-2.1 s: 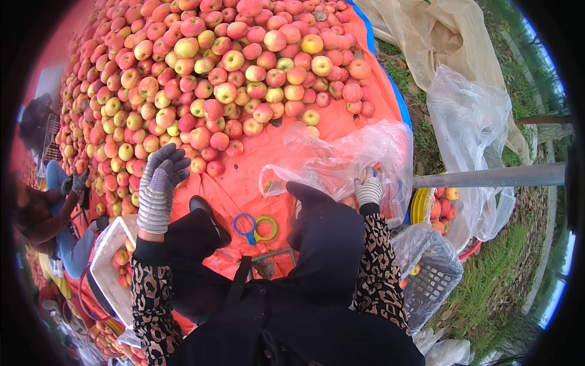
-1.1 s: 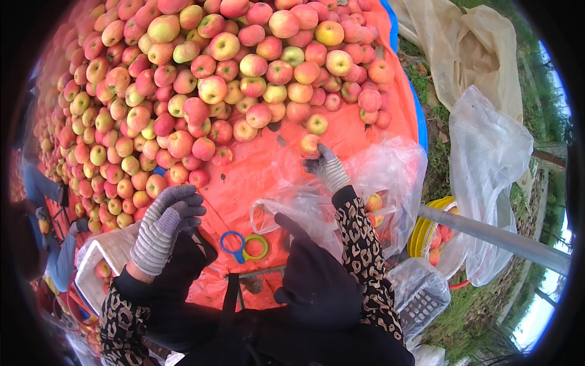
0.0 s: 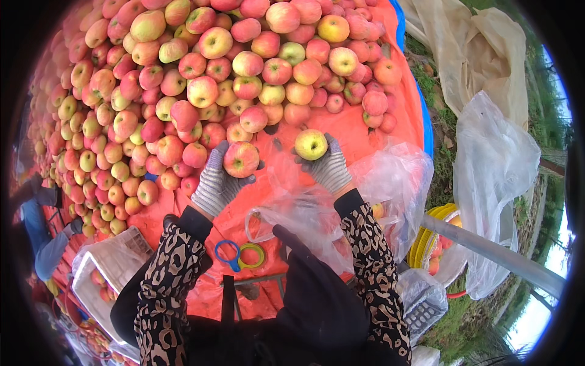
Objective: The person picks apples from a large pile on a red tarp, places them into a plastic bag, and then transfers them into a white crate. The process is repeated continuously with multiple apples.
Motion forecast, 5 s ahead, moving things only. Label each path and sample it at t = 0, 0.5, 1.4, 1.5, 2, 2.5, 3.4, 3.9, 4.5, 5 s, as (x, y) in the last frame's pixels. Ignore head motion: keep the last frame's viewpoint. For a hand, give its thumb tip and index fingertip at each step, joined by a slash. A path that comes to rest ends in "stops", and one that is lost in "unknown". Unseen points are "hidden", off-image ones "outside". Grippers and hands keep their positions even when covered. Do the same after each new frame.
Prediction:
red-orange apple: (241, 159) (208, 130) (228, 129) (231, 130) (232, 129) (229, 164) (81, 241) (93, 285) hidden hidden
yellow-green apple: (311, 145) (266, 166) (266, 219) (267, 225) (260, 286) (350, 232) hidden hidden hidden hidden
yellow apple with red blush: hidden hidden hidden hidden hidden hidden hidden hidden (395, 263) (350, 253)
left hand: (222, 142)/(246, 146) (179, 132)/(217, 135) (173, 181)/(248, 162) (192, 185)/(251, 161) (206, 189)/(242, 163) (216, 252)/(238, 210) (70, 269)/(68, 244) (93, 296)/(85, 282) (180, 174)/(169, 163) (202, 183)/(182, 178)
right hand: (329, 131)/(304, 136) (256, 188)/(268, 146) (321, 202)/(254, 204) (317, 216)/(256, 208) (274, 302)/(254, 252) (350, 247)/(354, 218) (376, 212)/(376, 201) (343, 208)/(334, 193) (411, 272)/(402, 244) (367, 268)/(355, 227)

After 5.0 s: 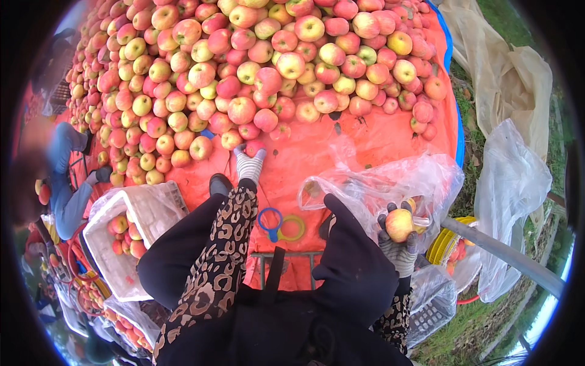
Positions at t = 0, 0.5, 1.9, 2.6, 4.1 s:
yellow apple with red blush: (399, 224) (417, 222) hidden hidden hidden
red apple: (254, 147) (353, 187) (283, 134) (350, 182) (402, 212)
small pink apple: (281, 132) (281, 132) (281, 132) (281, 132) (371, 205)
left hand: (263, 150)/(243, 142) (326, 166)/(351, 150) (278, 150)/(275, 124) (326, 145)/(329, 144) (373, 208)/(374, 184)
right hand: (414, 236)/(404, 205) (441, 233)/(406, 203) (446, 280)/(450, 273) (356, 194)/(358, 174) (427, 217)/(379, 180)

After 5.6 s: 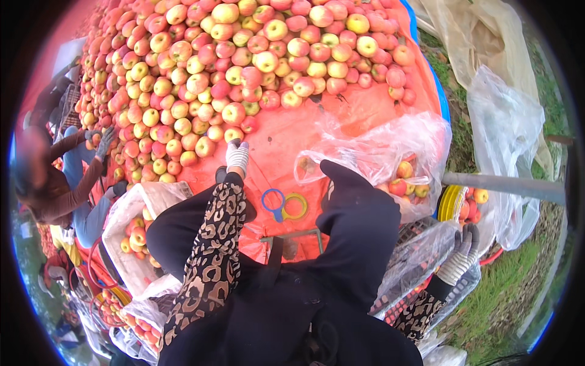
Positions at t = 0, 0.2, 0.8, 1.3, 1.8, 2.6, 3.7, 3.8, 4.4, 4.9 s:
large red apple: (234, 113) (234, 113) (233, 107) (151, 120) (172, 177) (152, 211) hidden hidden hidden hidden
red and yellow apple: hidden hidden hidden hidden hidden hidden (186, 145) (184, 147) (273, 160) (271, 167)
left hand: (248, 140)/(240, 137) (259, 128)/(234, 121) (211, 110)/(238, 98) (126, 121)/(160, 105) (136, 170)/(175, 156) (146, 220)/(146, 212) (190, 142)/(178, 145) (177, 145)/(185, 141) (210, 139)/(211, 132) (200, 166)/(203, 166)
right hand: (468, 238)/(471, 229) (440, 178)/(438, 163) (373, 152)/(369, 139) (302, 209)/(286, 183) (182, 227)/(168, 150) (241, 184)/(231, 175) (290, 194)/(285, 177) (287, 190)/(280, 175) (268, 159)/(271, 150) (265, 161)/(271, 154)

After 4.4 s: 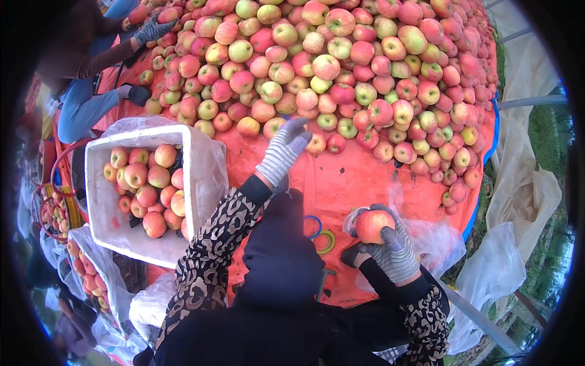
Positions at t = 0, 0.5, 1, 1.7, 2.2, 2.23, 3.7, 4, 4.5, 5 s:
red and yellow apple: (375, 226) (373, 234) (369, 236) (402, 214) (449, 267) (449, 273) hidden (468, 298) (476, 297) (460, 284)
red apple with yellow streaks: (248, 127) (248, 127) (253, 129) (348, 222) (456, 360) (456, 362) (409, 296) hidden hidden hidden
pink and yellow apple: (315, 144) (315, 144) (315, 144) (315, 144) (315, 144) (315, 144) (315, 144) (315, 144) (315, 144) (366, 169)
left hand: (302, 138)/(302, 126) (241, 136)/(242, 135) (262, 140)/(241, 121) (332, 209)/(330, 139) (394, 295)/(444, 254) (395, 299)/(447, 259) (346, 189)/(343, 184) (308, 166)/(301, 155) (314, 146)/(303, 127) (348, 144)/(366, 153)
right hand: (386, 234)/(373, 211) (387, 237)/(372, 215) (383, 240)/(373, 219) (439, 219)/(389, 197) (475, 287)/(438, 230) (474, 293)/(440, 236) (414, 295)/(407, 286) (477, 312)/(474, 288) (488, 306)/(482, 281) (482, 295)/(468, 270)

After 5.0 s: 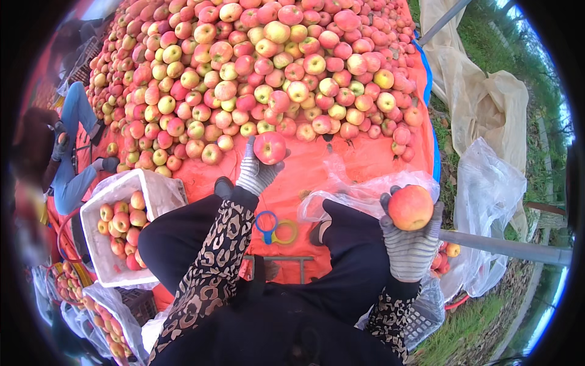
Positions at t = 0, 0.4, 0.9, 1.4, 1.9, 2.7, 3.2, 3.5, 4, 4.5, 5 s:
red and yellow apple: (410, 208) (332, 206) (151, 229) (160, 249) hidden hidden hidden hidden hidden hidden hidden
pink and yellow apple: (270, 147) (284, 171) (113, 210) (143, 235) hidden hidden hidden hidden hidden hidden hidden
large orange-yellow apple: (211, 154) (211, 154) (211, 154) (211, 154) (211, 154) (246, 150) (290, 179) (298, 179) (287, 178) (286, 175) (277, 183)
red apple: (187, 151) (187, 151) (187, 151) (187, 151) (187, 151) (187, 151) (187, 151) (197, 160) (210, 172) (180, 187) (145, 215)
left hand: (251, 136)/(275, 137) (262, 167)/(291, 159) (113, 215)/(136, 200) (147, 230)/(137, 240) (213, 173)/(199, 155) (222, 140)/(250, 151) (260, 146)/(261, 142) (212, 152)/(193, 144) (198, 166)/(205, 165) (154, 191)/(184, 174) (149, 209)/(136, 209)
right hand: (442, 206)/(412, 189) (362, 200)/(336, 189) (315, 232)/(303, 221) (297, 226)/(289, 220) (284, 230)/(274, 215) (302, 204)/(295, 193) (296, 183)/(291, 177) (305, 180)/(301, 183) (294, 179)/(291, 177) (290, 178)/(288, 171) (274, 188)/(283, 170)

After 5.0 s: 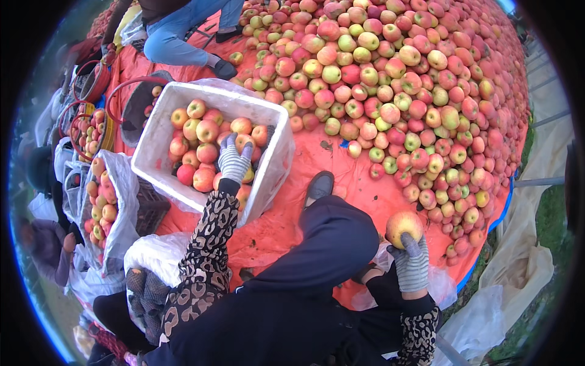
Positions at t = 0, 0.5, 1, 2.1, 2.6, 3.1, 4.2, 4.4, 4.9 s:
large orange-yellow apple: (404, 229) (270, 138) hidden hidden hidden hidden hidden hidden hidden
pink-orange apple: (344, 192) (344, 192) (344, 192) (384, 266) (397, 257) (399, 244) (423, 328) (382, 300) (394, 362)
small red and yellow apple: (354, 148) (354, 148) (354, 148) (349, 149) (357, 162) (370, 176) (430, 326) (388, 300) (406, 310)
left hand: (253, 145)/(238, 132) (255, 138)/(260, 121) (286, 158)/(287, 135) (356, 157)/(338, 139) (355, 150)/(362, 160) (370, 165)/(380, 167) (435, 235)/(436, 225) (425, 226)/(424, 218) (422, 222)/(420, 217)
right hand: (406, 234)/(410, 221) (365, 221)/(367, 181) (396, 265)/(399, 244) (410, 255)/(403, 233) (421, 248)/(414, 228) (419, 261)/(418, 230) (429, 345)/(434, 329) (399, 318)/(398, 305) (400, 362)/(407, 365)

